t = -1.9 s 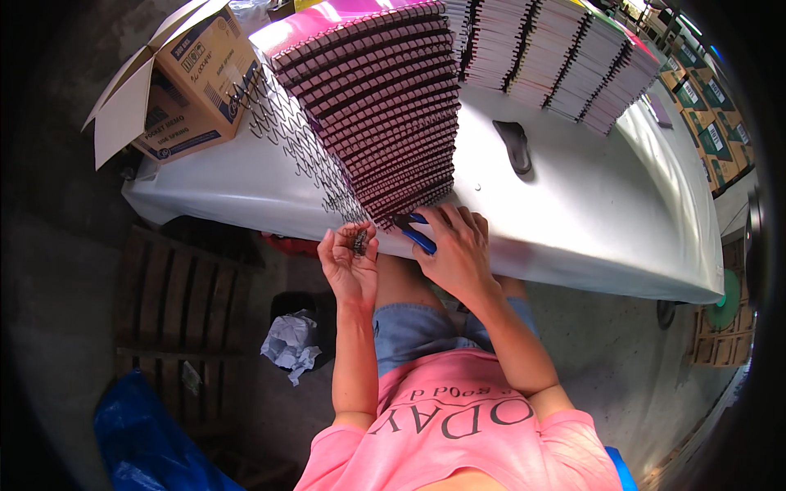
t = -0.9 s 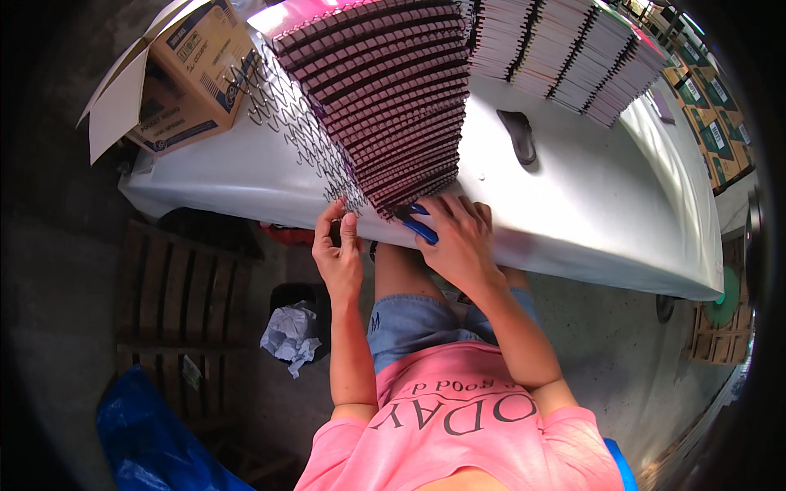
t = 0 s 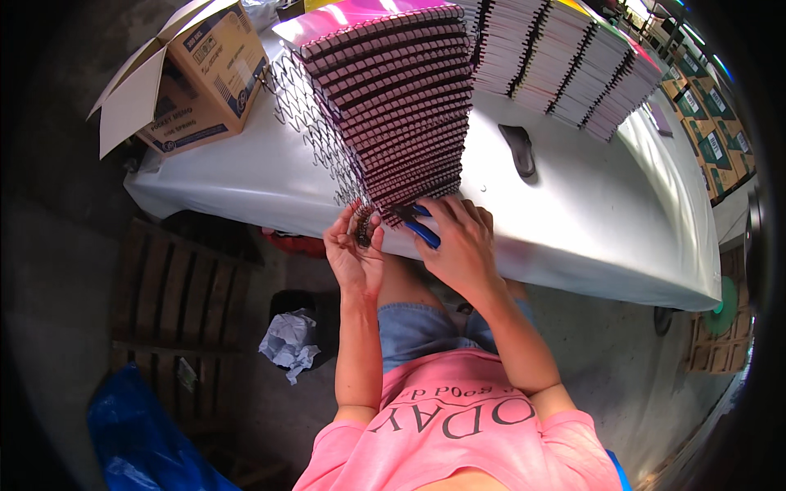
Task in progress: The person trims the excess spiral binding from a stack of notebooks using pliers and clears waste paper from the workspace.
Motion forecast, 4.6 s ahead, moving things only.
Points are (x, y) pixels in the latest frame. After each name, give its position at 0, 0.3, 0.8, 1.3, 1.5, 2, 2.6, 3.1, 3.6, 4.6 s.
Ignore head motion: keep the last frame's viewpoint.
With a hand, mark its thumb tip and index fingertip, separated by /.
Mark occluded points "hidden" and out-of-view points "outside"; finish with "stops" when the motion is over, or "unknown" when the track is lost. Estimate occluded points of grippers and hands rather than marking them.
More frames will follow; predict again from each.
blue-handled cutting pliers: (415, 222) (403, 224) (409, 228) (397, 216) (406, 216) (401, 219) (397, 213) (408, 209) (407, 210) (428, 201)
bunch of black spiral clippings: (362, 227) (350, 228) (347, 228) (340, 228) (342, 228) (343, 225) (341, 223) (336, 219) (336, 219) (331, 213)
left hand: (343, 218)/(352, 203) (357, 210)/(356, 199) (363, 211)/(360, 198) (356, 211)/(356, 202) (353, 212)/(356, 202) (355, 207)/(343, 190) (357, 201)/(356, 192) (356, 204)/(352, 187) (356, 200)/(345, 183) (318, 218)/(323, 209)
right hand: (422, 233)/(425, 205) (416, 234)/(416, 206) (418, 239)/(415, 213) (408, 230)/(410, 204) (413, 229)/(421, 205) (409, 230)/(410, 209) (407, 224)/(408, 202) (416, 219)/(417, 186) (416, 220)/(412, 197) (421, 214)/(421, 187)

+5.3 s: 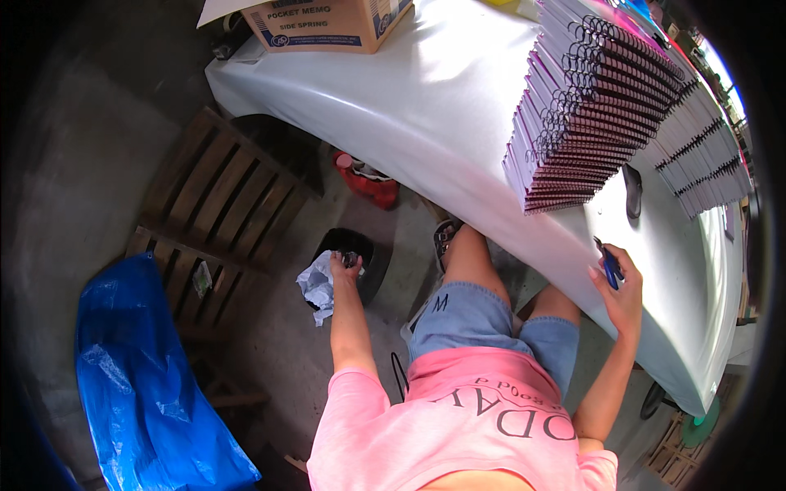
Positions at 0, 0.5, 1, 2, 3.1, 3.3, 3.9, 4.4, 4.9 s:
blue-handled cutting pliers: (609, 264) (606, 269) (575, 220) (568, 202) (580, 191) (573, 186) (592, 197) (568, 181) (588, 179)
bunch of black spiral clippings: hidden hidden hidden (522, 146) (503, 165) (510, 155) (509, 159) (510, 158) (489, 166)
left hand: (328, 249)/(339, 249) (350, 210)/(349, 208) (531, 149)/(524, 132) (529, 153)/(524, 141) (476, 141)/(502, 138) (530, 137)/(530, 124) (538, 138)/(536, 126) (535, 141)/(539, 132) (484, 127)/(505, 118)
right hand: (592, 269)/(603, 250) (597, 290)/(604, 251) (571, 243)/(588, 196) (564, 213)/(584, 184) (575, 205)/(597, 174) (567, 200)/(589, 170) (582, 206)/(602, 175) (561, 195)/(578, 166) (582, 196)/(604, 161)

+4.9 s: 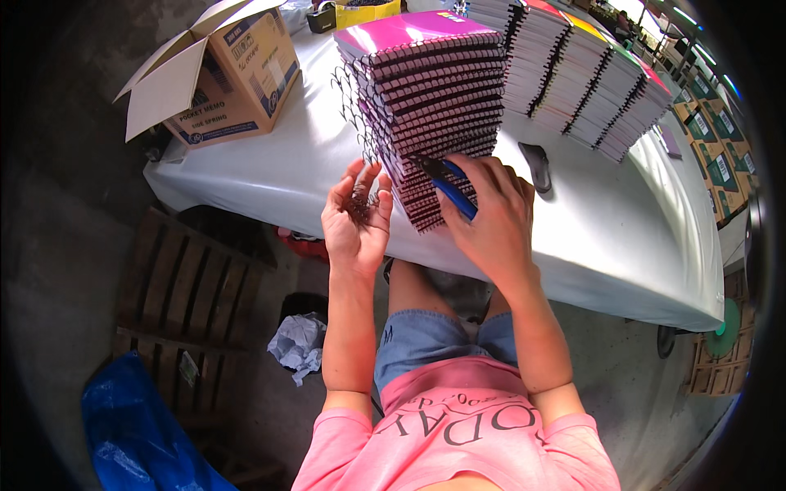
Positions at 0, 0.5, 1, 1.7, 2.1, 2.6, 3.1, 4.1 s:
blue-handled cutting pliers: (447, 182) (434, 180) (436, 174) (435, 180) (503, 212) (536, 234) (480, 213) (442, 172)
bunch of black spiral clippings: (360, 207) (357, 186) (358, 188) (359, 191) (308, 292) hidden hidden hidden
left hand: (344, 177)/(360, 162) (375, 153)/(379, 143) (380, 162)/(379, 147) (376, 162)/(380, 149) (295, 278)/(302, 274) (266, 308)/(283, 314) (350, 183)/(329, 152) (378, 140)/(375, 129)
right hand: (450, 199)/(455, 159) (441, 201)/(443, 163) (441, 195)/(448, 153) (434, 190)/(436, 159) (484, 226)/(491, 192) (518, 244)/(524, 215) (465, 231)/(476, 190) (439, 186)/(455, 149)

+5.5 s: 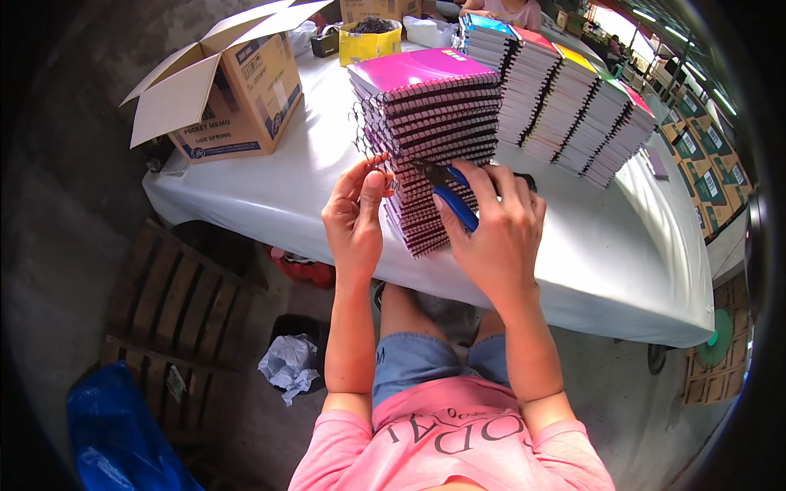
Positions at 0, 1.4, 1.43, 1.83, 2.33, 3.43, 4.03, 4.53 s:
blue-handled cutting pliers: (448, 189) (452, 184) (453, 183) (439, 181) (447, 177) (521, 225) (537, 234) (448, 173)
bunch of black spiral clippings: (359, 196) hidden hidden (358, 189) (355, 196) (299, 349) hidden hidden
left hand: (376, 172)/(378, 156) (342, 158)/(361, 144) (354, 158)/(366, 145) (383, 156)/(382, 152) (382, 163)/(374, 145) (284, 347)/(293, 341) (282, 281)/(280, 276) (373, 130)/(368, 116)
right hand: (446, 204)/(461, 166) (457, 202)/(464, 160) (457, 201)/(463, 160) (447, 198)/(450, 166) (458, 196)/(460, 153) (498, 237)/(504, 205) (518, 248)/(520, 211) (449, 194)/(455, 143)

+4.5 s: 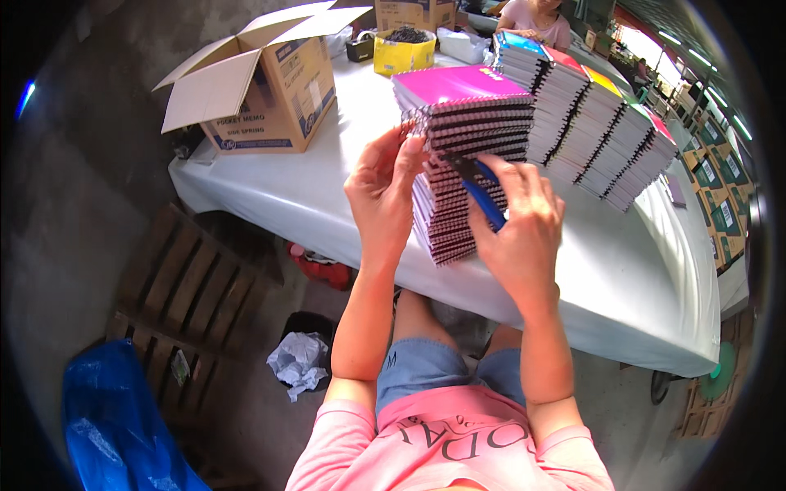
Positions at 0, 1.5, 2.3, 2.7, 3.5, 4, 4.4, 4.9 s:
blue-handled cutting pliers: (478, 187) (485, 182) (471, 180) (487, 180) (471, 167) (471, 156) (474, 155) (548, 227)
bunch of black spiral clippings: hidden (375, 169) (382, 175) (378, 203) (379, 148) (375, 155) (379, 145) (307, 328)
left hand: (412, 140)/(406, 125) (402, 153)/(393, 128) (408, 152)/(410, 138) (359, 175)/(377, 166) (411, 116)/(406, 108) (412, 122)/(409, 113) (411, 120)/(411, 113) (294, 313)/(301, 308)
right hand: (477, 206)/(487, 159) (487, 192)/(492, 164) (462, 192)/(476, 158) (478, 192)/(494, 151) (472, 181)/(479, 148) (469, 173)/(486, 131) (469, 166)/(481, 142) (530, 232)/(538, 199)

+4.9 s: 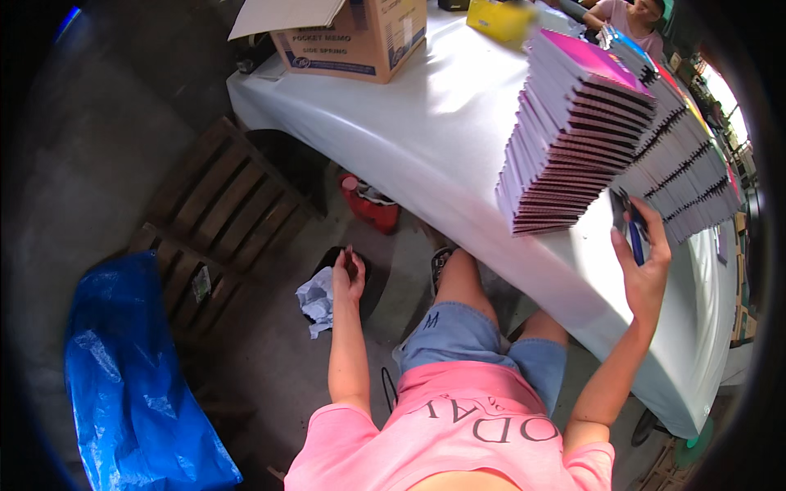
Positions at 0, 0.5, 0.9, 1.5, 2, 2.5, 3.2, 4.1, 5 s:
blue-handled cutting pliers: (634, 230) (637, 258) (608, 206) (589, 151) (597, 168) (577, 174) (575, 180) (578, 169) (569, 195)
left hand: (340, 248)/(348, 245) (316, 242)/(327, 251) (479, 109)/(480, 70) (561, 67)/(572, 66) stops
right hand: (617, 229)/(631, 200) (624, 264)/(638, 230) (591, 226)/(612, 186) (577, 166)/(590, 122) (586, 183)/(607, 138) (597, 171)/(571, 150) (593, 181)/(572, 158) (573, 183)/(590, 143) (590, 190)/(567, 171)

